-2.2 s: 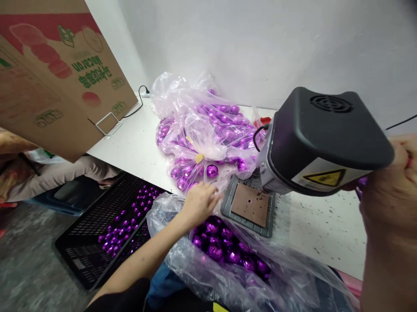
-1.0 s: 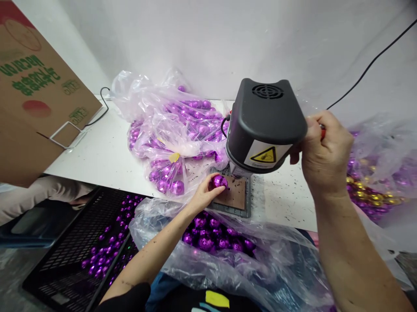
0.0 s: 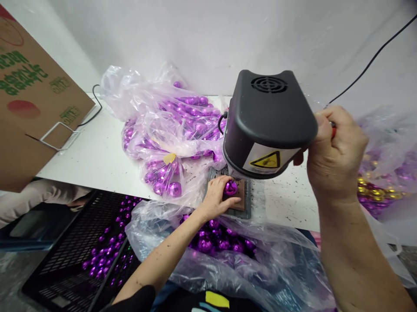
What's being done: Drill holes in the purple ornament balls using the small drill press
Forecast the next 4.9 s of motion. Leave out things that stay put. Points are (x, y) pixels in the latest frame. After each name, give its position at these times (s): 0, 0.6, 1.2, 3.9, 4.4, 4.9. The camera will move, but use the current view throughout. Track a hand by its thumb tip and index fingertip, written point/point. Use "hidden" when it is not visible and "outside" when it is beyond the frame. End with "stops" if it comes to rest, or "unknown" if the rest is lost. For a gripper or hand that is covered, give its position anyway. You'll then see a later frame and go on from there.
red-handled drill press lever: (332, 132) (333, 129) (315, 188) hidden hidden (333, 132)
left hand: (235, 195)/(233, 181) (236, 191)/(231, 179) (236, 191)/(231, 179) (183, 191)/(184, 182) (194, 182)/(199, 182) (184, 179)/(191, 176)
right hand: (314, 113)/(302, 132) (315, 113)/(301, 130) (298, 180)/(293, 175) unknown

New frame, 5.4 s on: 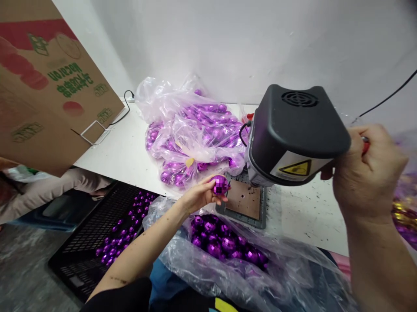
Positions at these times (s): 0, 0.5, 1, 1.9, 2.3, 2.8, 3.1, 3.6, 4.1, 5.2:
red-handled drill press lever: (365, 145) (366, 145) (367, 145) (343, 207) (319, 223) (308, 222) (313, 222) (371, 151) (366, 145) (364, 145)
purple ornament ball: (220, 186) (232, 192) (245, 193) (246, 194) (247, 193) (247, 193) (247, 194) hidden hidden hidden
purple ornament ball: hidden hidden hidden (214, 168) (214, 168) (214, 168) (214, 168) (214, 168) (217, 167) (243, 194)
left hand: (216, 182)/(226, 179) (240, 196)/(237, 186) (250, 200)/(249, 185) (252, 200)/(249, 187) (251, 199)/(249, 187) (252, 199)/(250, 187) (252, 201)/(250, 186) (226, 237)/(232, 212) (218, 170)/(219, 163) (250, 199)/(246, 186)
right hand: (340, 127)/(329, 140) (345, 125)/(338, 143) (348, 126)/(334, 143) (317, 195)/(320, 192) (298, 214)/(297, 209) (289, 213)/(286, 205) (295, 212)/(290, 205) (340, 133)/(333, 145) (341, 128)/(332, 142) (344, 128)/(331, 143)

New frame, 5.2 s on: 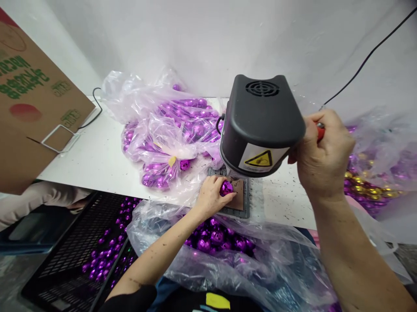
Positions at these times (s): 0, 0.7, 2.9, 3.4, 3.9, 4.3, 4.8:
purple ornament ball: (226, 188) (230, 187) (218, 205) hidden hidden hidden hidden
purple ornament ball: (185, 164) (185, 164) (185, 164) (192, 169) (202, 177) (220, 184) (229, 189)
left hand: (233, 192)/(229, 180) (234, 192)/(231, 181) (226, 213)/(223, 193) (186, 166)/(190, 159) (200, 172)/(205, 171) (224, 188)/(219, 177) (230, 195)/(231, 182)

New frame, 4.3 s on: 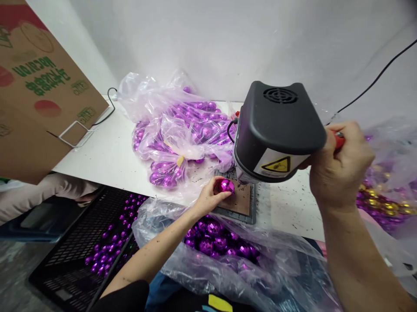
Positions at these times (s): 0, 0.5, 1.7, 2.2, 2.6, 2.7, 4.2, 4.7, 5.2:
red-handled drill press lever: (338, 140) (338, 140) (339, 138) (340, 140) (326, 199) (304, 214) hidden hidden (339, 140)
purple ornament ball: (227, 187) (236, 192) (236, 190) (235, 190) (236, 190) (236, 190) hidden hidden hidden
left hand: (231, 191)/(226, 180) (236, 198)/(238, 186) (241, 196)/(236, 183) (242, 196)/(236, 183) (242, 196)/(237, 184) (241, 195)/(237, 184) (216, 242)/(222, 216) (140, 115)/(133, 116) unknown
right hand: (318, 127)/(310, 137) (320, 126)/(312, 138) (321, 125)/(310, 138) (312, 130)/(307, 142) (298, 188)/(299, 185) (287, 204)/(287, 199) unknown

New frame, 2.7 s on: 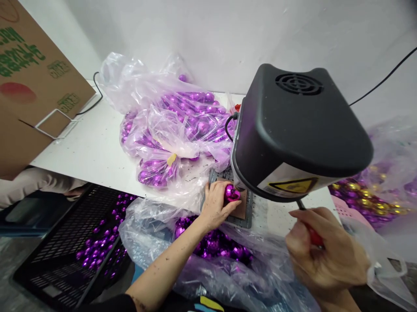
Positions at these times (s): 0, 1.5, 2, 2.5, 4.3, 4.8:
red-handled drill press lever: (313, 234) hidden hidden (371, 148) hidden hidden
left hand: (237, 198)/(233, 185) (208, 248)/(216, 220) (123, 104)/(116, 106) unknown

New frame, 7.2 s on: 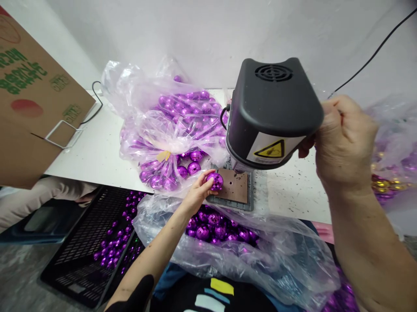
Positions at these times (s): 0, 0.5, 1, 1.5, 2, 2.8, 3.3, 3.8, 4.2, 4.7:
red-handled drill press lever: hidden hidden hidden (342, 116) (326, 171) (301, 203) (276, 198) (341, 131) (339, 124) (336, 119)
purple ornament ball: (214, 183) (225, 179) (232, 180) (234, 181) (234, 183) (235, 184) (234, 184) (228, 188) hidden hidden
left hand: (214, 178)/(215, 170) (230, 181)/(225, 169) (238, 186)/(233, 172) (241, 184)/(234, 172) (238, 185)/(235, 174) (240, 186)/(236, 173) (238, 186)/(236, 175) (234, 193)/(229, 179) (204, 188)/(202, 176) (203, 171)/(196, 156)
right hand: (319, 102)/(306, 122) (319, 102)/(309, 122) (321, 102)/(308, 121) (319, 102)/(307, 121) (301, 165)/(301, 162) (278, 196)/(278, 193) (267, 191)/(263, 190) (313, 122)/(307, 126) (308, 111)/(305, 123) (308, 106)/(304, 122)

